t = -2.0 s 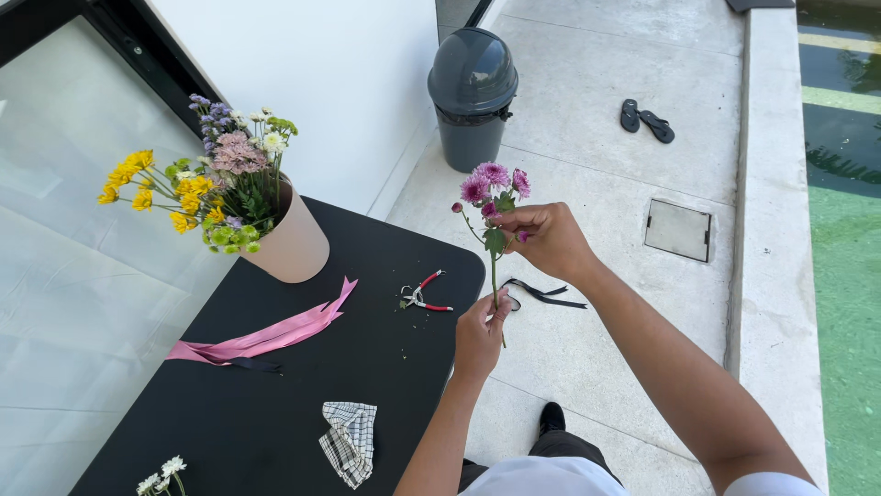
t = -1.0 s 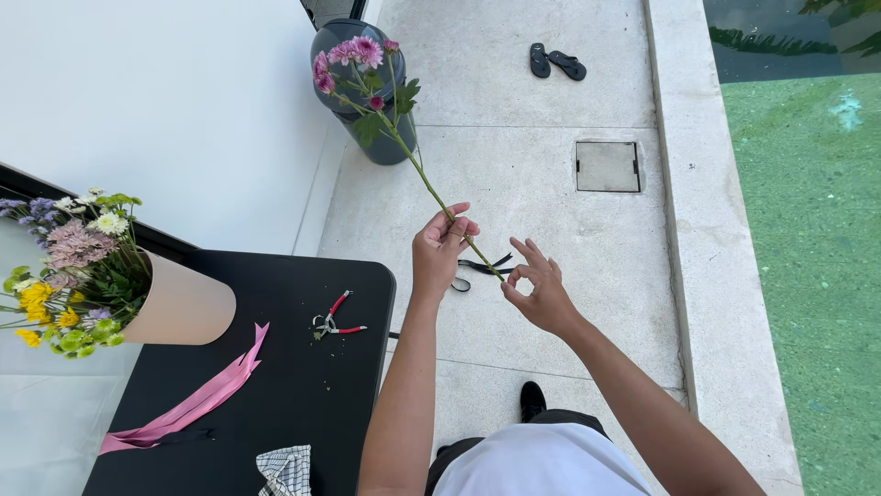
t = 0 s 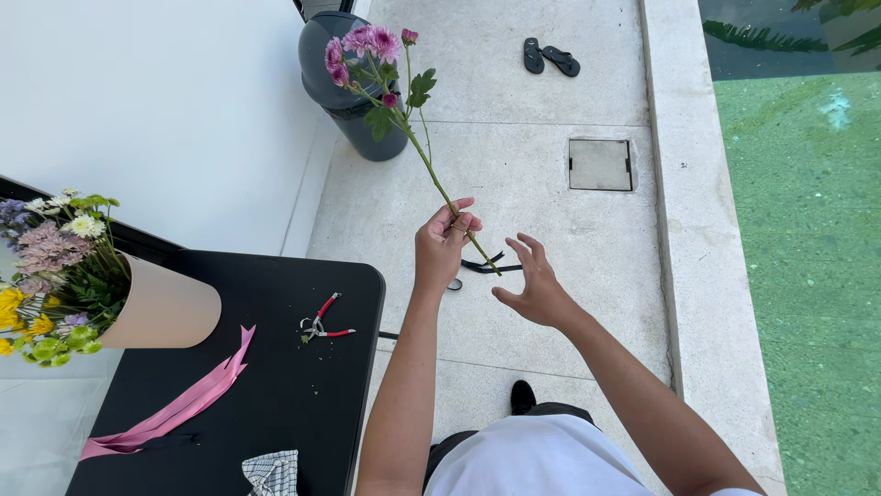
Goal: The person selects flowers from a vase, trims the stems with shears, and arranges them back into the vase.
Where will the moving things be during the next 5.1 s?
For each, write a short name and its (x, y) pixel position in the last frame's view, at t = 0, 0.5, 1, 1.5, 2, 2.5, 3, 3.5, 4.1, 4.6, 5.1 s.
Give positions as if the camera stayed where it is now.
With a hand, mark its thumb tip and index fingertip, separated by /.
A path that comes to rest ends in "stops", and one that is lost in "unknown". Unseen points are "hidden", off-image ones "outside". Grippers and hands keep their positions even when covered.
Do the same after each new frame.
magenta chrysanthemum stem: (405, 127) (389, 148) (270, 309) outside outside outside outside outside outside outside outside
red-handled pruning shears: (322, 322) (322, 322) (322, 322) (322, 322) (322, 322) (321, 333) (313, 329) (288, 340) (293, 349) (247, 399) (237, 387)
left hand: (467, 213)/(470, 200) (447, 225)/(449, 212) (355, 341)/(355, 325) (286, 464)/(286, 455) (236, 487)/(241, 491) (214, 462)/(214, 477) (213, 437)/(214, 453) (221, 431)/(222, 446) outside outside (232, 468)/(233, 486)
right hand: (497, 287)/(508, 260) (474, 293)/(487, 252) (392, 366)/(378, 354) (311, 457)/(309, 458) (352, 355)/(339, 338) (346, 341)/(326, 311) (332, 337)/(327, 320) (311, 351)/(300, 329) (314, 356)/(305, 332) (283, 409)/(262, 396) (273, 403)/(254, 387)

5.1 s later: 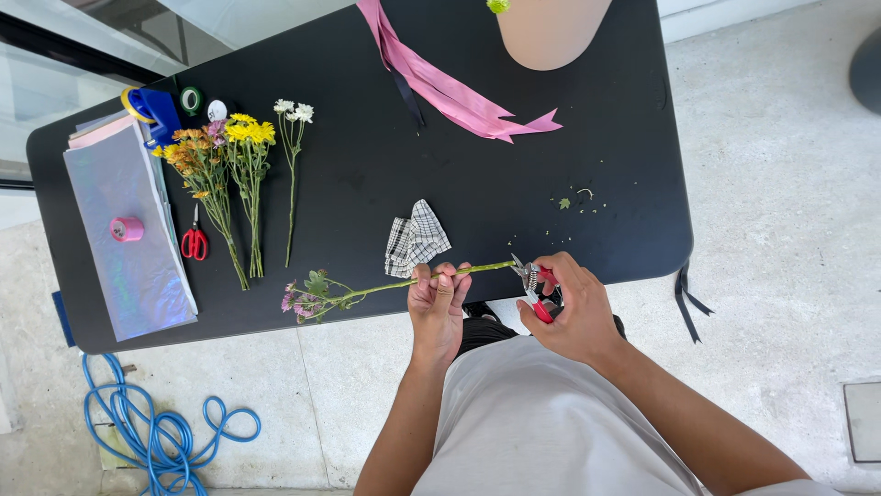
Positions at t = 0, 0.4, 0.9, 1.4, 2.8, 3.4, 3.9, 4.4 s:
magenta chrysanthemum stem: (365, 292) (405, 269) (423, 263) (431, 267) (231, 375) (216, 285) (231, 245) (230, 261)
red-handled pruning shears: (537, 285) (579, 276) (594, 262) (587, 249) (577, 219) stops
checkered cloth: (416, 238) (416, 238) (416, 238) (416, 238) (400, 254) (375, 308) (397, 295) (408, 262)
left hand: (442, 275)/(428, 285) (484, 258)/(470, 268) (511, 245)/(498, 252) (513, 238)/(502, 243) (335, 331)/(329, 323) (349, 295)/(343, 299) (361, 290)/(355, 291) (362, 279)/(359, 280)
right hand: (524, 305)/(533, 271) (561, 297)/(575, 264) (587, 282)/(591, 264) (584, 266)/(585, 257) (422, 251)/(417, 240) (365, 323)/(379, 286) (408, 306)/(403, 287) (417, 299)/(414, 278)

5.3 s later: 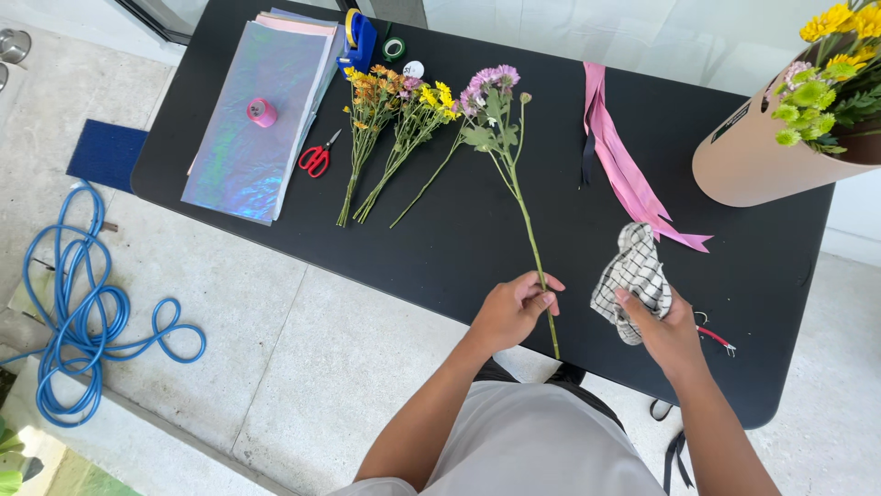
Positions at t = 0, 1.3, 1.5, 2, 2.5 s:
magenta chrysanthemum stem: (512, 179) (509, 191) (482, 139) (449, 132) (458, 131)
checkered cloth: (630, 281) (538, 263) (554, 258) (565, 263) (566, 259)
left hand: (550, 294)/(560, 289) (517, 255)/(517, 246) (465, 208)/(469, 198) (432, 178)/(437, 178) (441, 176)/(440, 170)
right hand: (611, 292)/(620, 289) (531, 285)/(545, 286) (551, 277)/(562, 281) (560, 289)/(587, 283) (558, 286)/(585, 280)

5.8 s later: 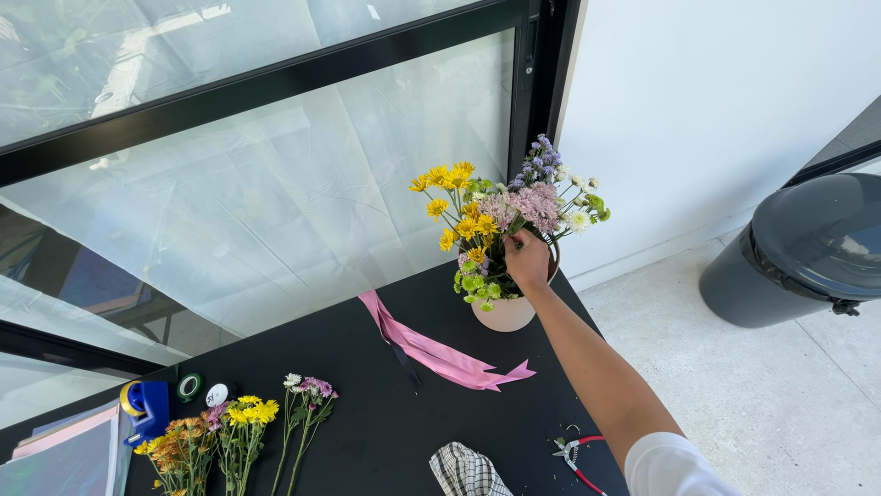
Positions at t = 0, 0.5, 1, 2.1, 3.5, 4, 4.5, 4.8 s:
pale pink chrysanthemum stem: (520, 220) (530, 199) (544, 188) (552, 176) (570, 171) (644, 135) (669, 158) (632, 250)
right hand: (510, 238)/(508, 237) (530, 213)/(528, 203) (547, 217)/(549, 195) (552, 216)/(552, 190) (574, 192)/(567, 189) (639, 152)/(634, 151) (662, 184)/(655, 181) (636, 271)/(625, 273)

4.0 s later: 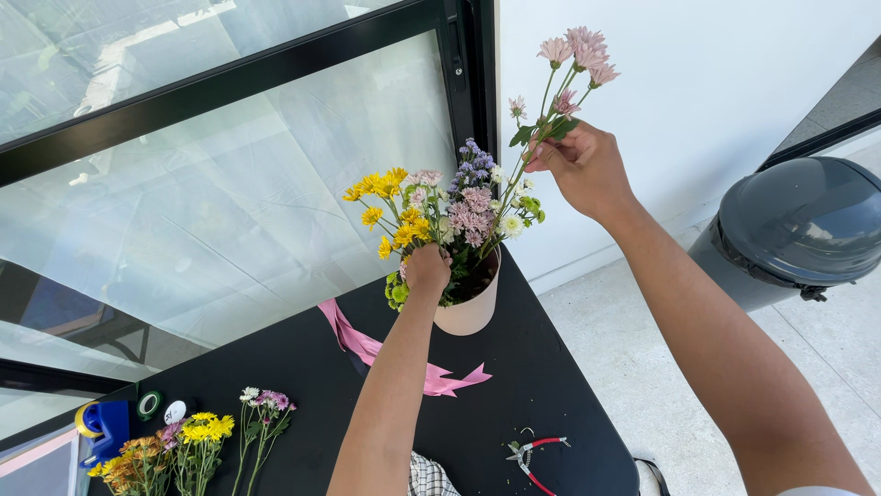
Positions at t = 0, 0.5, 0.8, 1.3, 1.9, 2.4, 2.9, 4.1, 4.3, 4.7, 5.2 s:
checkered cloth: (431, 478) (431, 478) (431, 478) (431, 478) (431, 478) (431, 478) (431, 478) (431, 478) (437, 475) (443, 468) outside
pale pink chrysanthemum stem: (540, 131) (552, 155) (511, 253) (475, 449) outside outside outside outside outside outside (457, 424)
left hand: (449, 257)/(440, 264) (461, 265)/(449, 268) (479, 316)/(494, 299) outside outside outside outside outside outside/(405, 487) (419, 485)/(413, 483) outside
right hand: (537, 149)/(531, 148) (549, 182)/(541, 180) (516, 275)/(507, 277) (480, 469)/(481, 473) outside outside outside outside outside outside outside

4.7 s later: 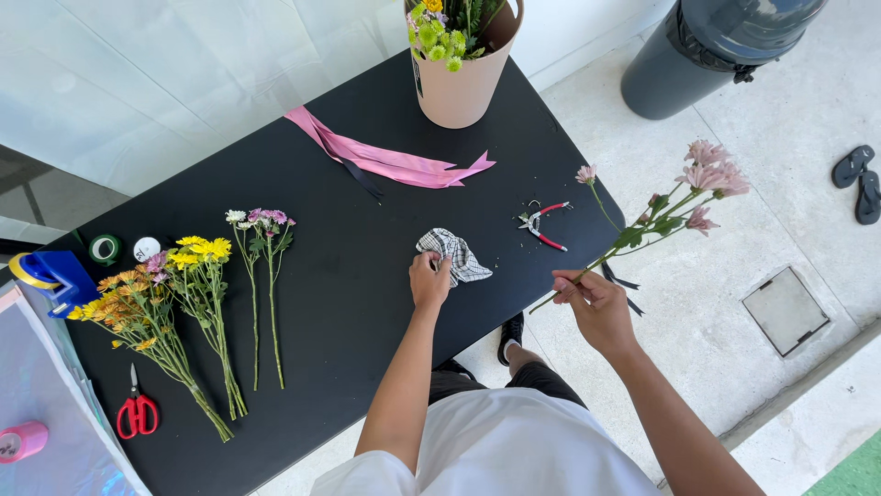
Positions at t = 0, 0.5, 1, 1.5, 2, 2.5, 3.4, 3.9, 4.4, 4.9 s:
checkered cloth: (452, 256) (502, 279) (529, 263) (539, 254) (507, 223) (544, 235) (550, 228) (514, 258) (445, 263) (441, 273)
pale pink chrysanthemum stem: (640, 230) (537, 137) (557, 114) (586, 96) (603, 66) (596, 71) (581, 86) (640, 67) (523, 120) (462, 168)
left hand: (448, 257)/(439, 259) (479, 262)/(492, 245) (525, 241)/(519, 236) (541, 229)/(535, 239) (503, 213)/(499, 206) (538, 210)/(528, 218) (546, 204)/(530, 214) (503, 241)/(489, 248) (462, 264)/(426, 249) (526, 260)/(527, 258)
right hand: (559, 281)/(555, 277) (508, 231)/(502, 240) (516, 203)/(513, 210) (533, 183)/(530, 191) (544, 159)/(547, 169) (541, 155)/(543, 178) (542, 168)/(546, 183) (587, 121)/(584, 139) (524, 193)/(515, 199) (502, 233)/(497, 238)

